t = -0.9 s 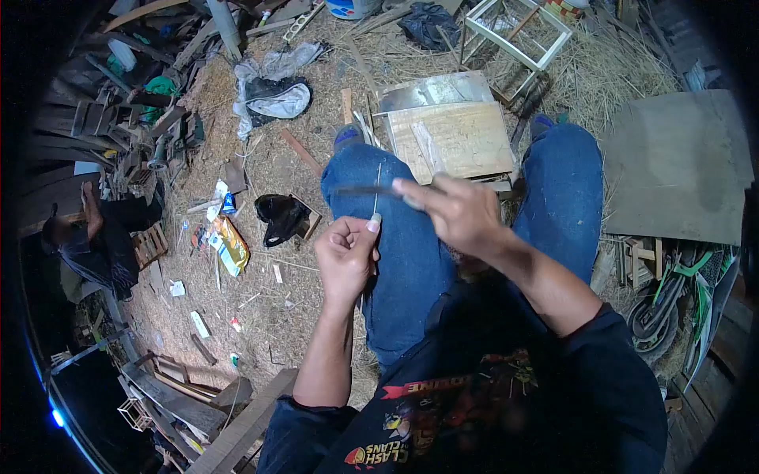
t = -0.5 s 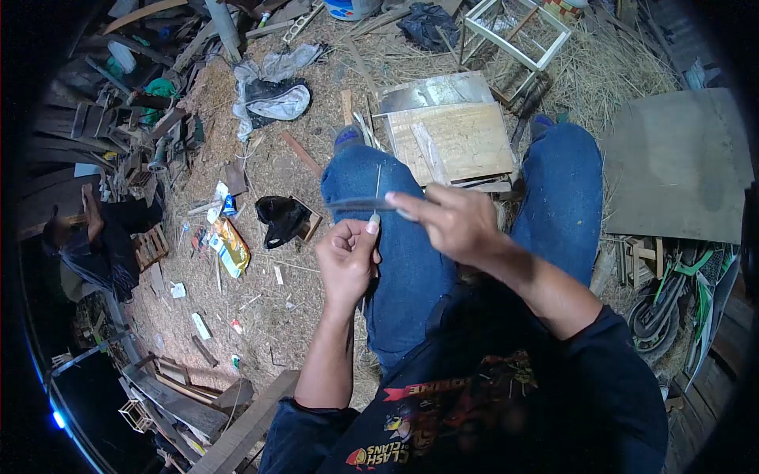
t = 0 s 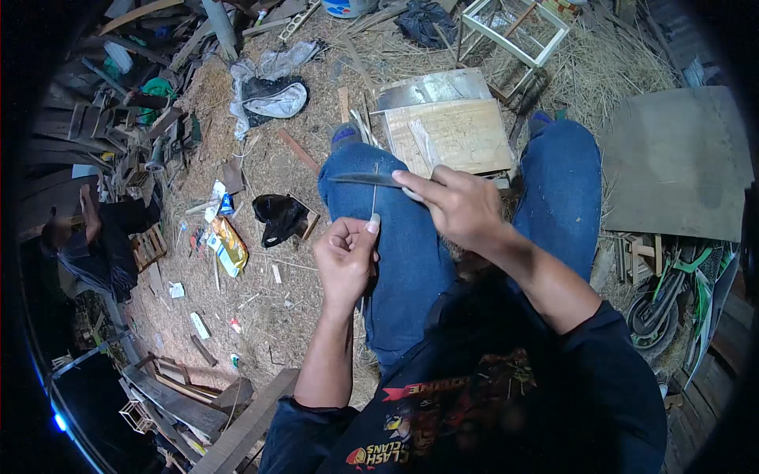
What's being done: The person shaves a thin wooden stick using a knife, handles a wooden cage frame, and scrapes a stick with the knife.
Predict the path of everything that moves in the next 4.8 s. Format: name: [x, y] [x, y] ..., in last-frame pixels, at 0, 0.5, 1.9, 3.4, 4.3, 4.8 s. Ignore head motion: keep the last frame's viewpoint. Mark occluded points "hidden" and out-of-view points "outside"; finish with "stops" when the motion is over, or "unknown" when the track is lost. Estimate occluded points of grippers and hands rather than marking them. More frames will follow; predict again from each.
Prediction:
knife with dark metal blade: [382, 180] [378, 188] [380, 198] [385, 171] [383, 173] [380, 177]

